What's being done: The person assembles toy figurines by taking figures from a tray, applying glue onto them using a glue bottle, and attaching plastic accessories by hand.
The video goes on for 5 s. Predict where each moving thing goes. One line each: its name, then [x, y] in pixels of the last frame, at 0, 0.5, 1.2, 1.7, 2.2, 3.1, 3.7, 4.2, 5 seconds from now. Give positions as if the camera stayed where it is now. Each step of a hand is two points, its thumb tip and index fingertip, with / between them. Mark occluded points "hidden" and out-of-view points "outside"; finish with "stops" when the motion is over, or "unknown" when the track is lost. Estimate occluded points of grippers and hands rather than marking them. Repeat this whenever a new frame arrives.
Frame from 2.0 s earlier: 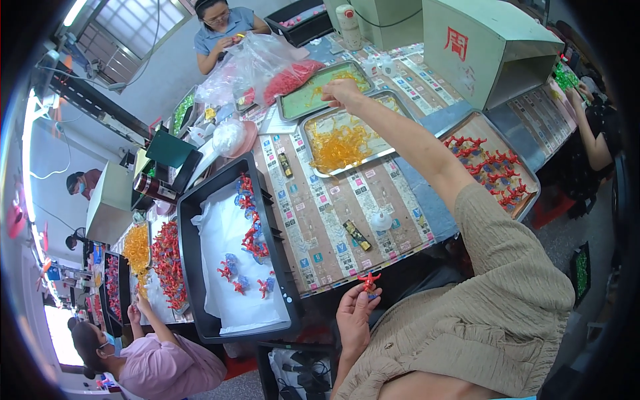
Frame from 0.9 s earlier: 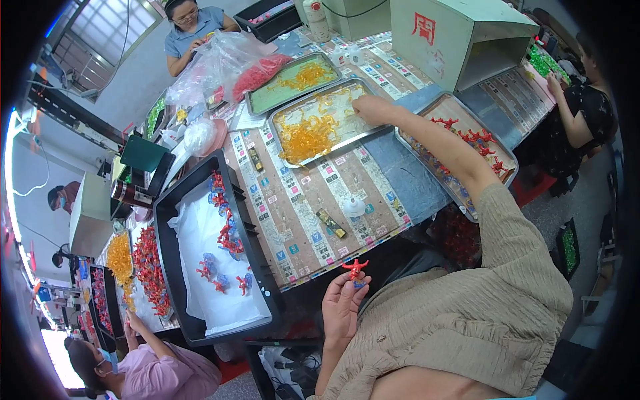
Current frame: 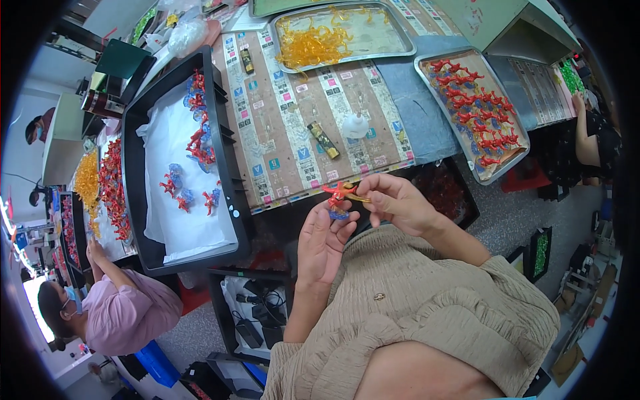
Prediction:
red figurine on blue base: [337, 198] [336, 196] [346, 198] [356, 202] [361, 204] [366, 208] [362, 201] [358, 194] [364, 173]
curled yellow plastic accessory: [350, 193] [349, 208] [351, 202] [350, 209] [351, 214] [357, 213] [348, 205] [353, 197] [369, 182]
left hand: [318, 210]/[334, 197] [322, 212]/[331, 197] [339, 217]/[340, 199] [355, 220]/[351, 203] [360, 223]/[359, 205] [366, 229]/[362, 212] [356, 207]/[363, 201] [362, 203]/[354, 196] [363, 190]/[361, 177]
right hand: [372, 196]/[360, 194] [371, 205]/[362, 199] [369, 209]/[362, 199] [373, 211]/[368, 202] [374, 218]/[374, 209] [376, 222]/[383, 215] [378, 212]/[376, 213] [374, 205]/[374, 197] [370, 189]/[374, 185]

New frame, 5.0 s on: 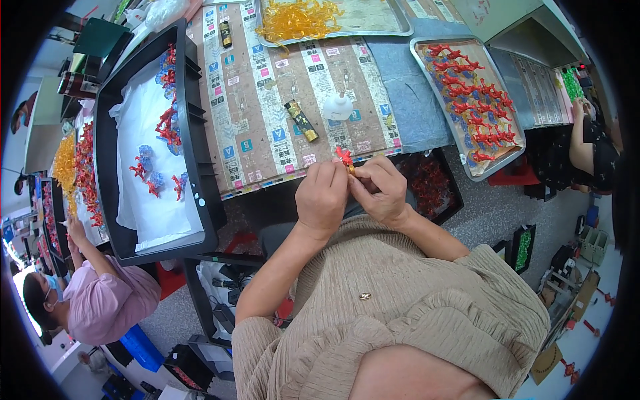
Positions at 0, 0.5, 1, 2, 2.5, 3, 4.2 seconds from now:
red figurine on blue base: [345, 159] [347, 158] [347, 159] [328, 185] [314, 204] [313, 222] hidden
curled yellow plastic accessory: [350, 169] [353, 164] [353, 164] [319, 192] [310, 211] [324, 226] hidden
white glue bottle: [337, 107] [337, 107] [337, 107] [337, 107] [383, 169] [401, 217] [390, 219]
left hand: [343, 176]/[341, 163] [346, 177]/[345, 168] [347, 176]/[345, 171] [326, 192]/[325, 185] [313, 214]/[315, 195] [311, 232]/[311, 210] unknown
right hand: [350, 176]/[355, 172] [353, 174]/[360, 175] [355, 174]/[358, 173] [346, 114]/[356, 87] [371, 180]/[374, 143] [388, 235]/[397, 202] [378, 233]/[386, 206]

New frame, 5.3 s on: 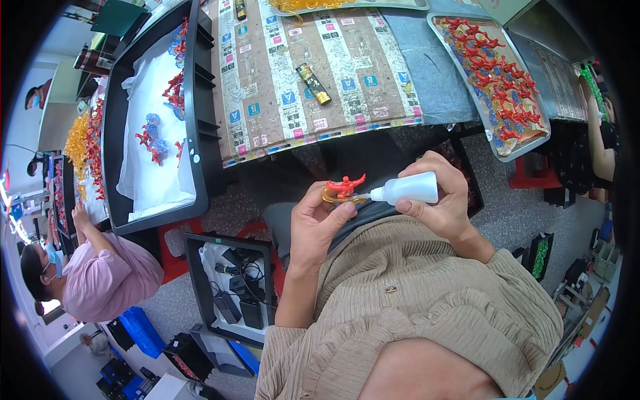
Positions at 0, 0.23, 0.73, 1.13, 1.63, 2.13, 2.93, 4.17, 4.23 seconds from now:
red figurine on blue base: [345, 189] [344, 188] [339, 186] [339, 183] [341, 182] [344, 182] [349, 188] [357, 173] [360, 174]
curled yellow plastic accessory: [338, 198] [337, 197] [336, 193] [340, 194] [343, 194] [346, 194] [340, 196] [348, 183] [349, 183]
white glue bottle: [409, 190] [408, 189] [411, 186] [408, 186] [406, 186] [407, 187] [382, 70] stops
left hand: [351, 205]/[344, 185] [352, 205]/[345, 186] [347, 199]/[339, 186] [336, 196]/[331, 181] unknown
right hand: [396, 210]/[405, 177] [395, 208]/[404, 177] [397, 206]/[407, 173] [393, 204]/[405, 171] [391, 203]/[403, 173] [392, 203]/[403, 174] [386, 79]/[398, 56] [372, 177]/[372, 166] [372, 175]/[368, 163]

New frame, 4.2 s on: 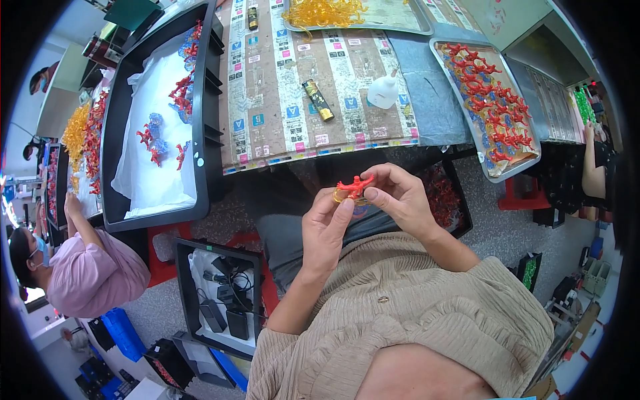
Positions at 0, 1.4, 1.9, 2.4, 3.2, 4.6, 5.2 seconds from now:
red figurine on blue base: [356, 190] [349, 192] [353, 187] [363, 187] [359, 198] [494, 53] [494, 53]
curled yellow plastic accessory: [345, 198] [346, 200] [349, 195] [365, 197] [352, 203] hidden hidden
left hand: [348, 201]/[352, 187] [332, 201]/[344, 186] [361, 207]/[349, 184] [365, 204]/[359, 191] [368, 211]/[358, 200] [211, 213]/[208, 200] [179, 160]/[180, 149]
right hand: [368, 192]/[364, 180] [371, 204]/[367, 197] [367, 200]/[361, 185] [365, 208]/[354, 193] [387, 198]/[380, 181] [516, 76]/[513, 67] [416, 232]/[411, 227]

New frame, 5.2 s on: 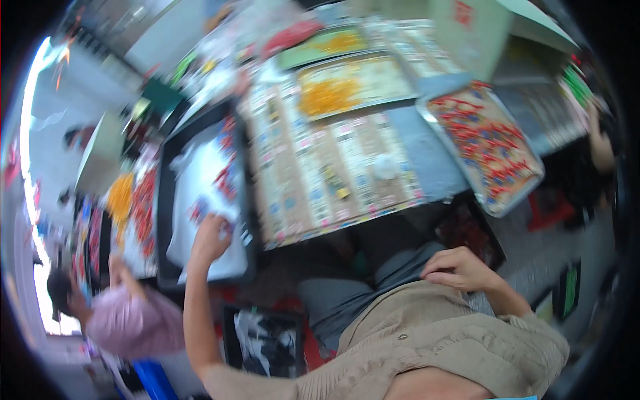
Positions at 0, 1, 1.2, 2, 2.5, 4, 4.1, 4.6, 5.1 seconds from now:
white glue bottle: [385, 167] [385, 167] [385, 167] [385, 167] [407, 213] [406, 249] stops
red figurine on blue base: [226, 229] [360, 263] [361, 253] [357, 254] [349, 254] [346, 258] [346, 258] [347, 254] [351, 253]
left hand: [226, 236]/[226, 227] [364, 272]/[356, 259] [365, 259]/[356, 240] [352, 264]/[359, 248] [361, 269]/[347, 250] [362, 271]/[345, 254] [362, 272]/[345, 254] [361, 269]/[346, 254] [361, 269]/[352, 254]
right hand: [430, 279]/[426, 275] [378, 262]/[369, 259] [382, 245]/[370, 250] [384, 172]/[399, 137] [399, 219]/[399, 188] [393, 266]/[401, 238] stops

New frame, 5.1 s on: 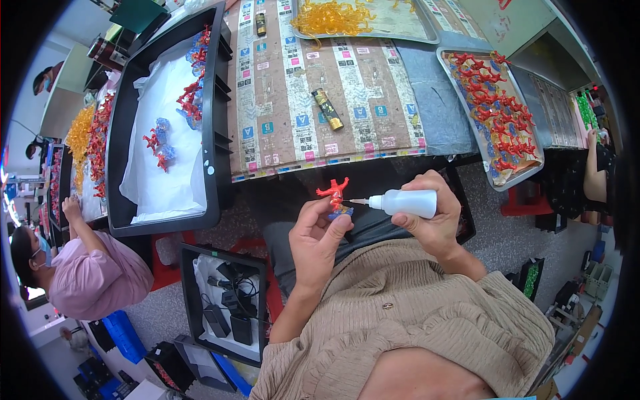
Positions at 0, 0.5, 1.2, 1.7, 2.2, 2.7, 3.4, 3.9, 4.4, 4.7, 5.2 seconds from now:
white glue bottle: [408, 203] [406, 203] [408, 203] [404, 203] [413, 188] [364, 100] stops
red figurine on blue base: [336, 197] [341, 196] [340, 200] [336, 200] [333, 200] [330, 206] [327, 206] [319, 211] [331, 184] [340, 189] [348, 193]
curled yellow plastic accessory: hidden hidden hidden hidden hidden hidden hidden [333, 21] [377, 141] [351, 179] [350, 195]
left hand: [347, 218]/[338, 198] [341, 215]/[342, 199] [354, 217]/[340, 199] [349, 219]/[332, 200] [345, 220]/[329, 201] [337, 226]/[330, 209] [330, 226]/[325, 208] [322, 228]/[318, 211] [327, 207]/[329, 185] [333, 210]/[339, 190] [342, 218]/[346, 194]
right hand: [390, 224]/[404, 189] [388, 223]/[403, 190] [389, 223]/[405, 191] [385, 222]/[402, 190] [390, 201]/[410, 175] [361, 111]/[369, 88] [320, 40]/[311, 37] [332, 9]/[333, 11] [389, 160]/[381, 145] [370, 203]/[367, 187] [370, 210]/[366, 195]

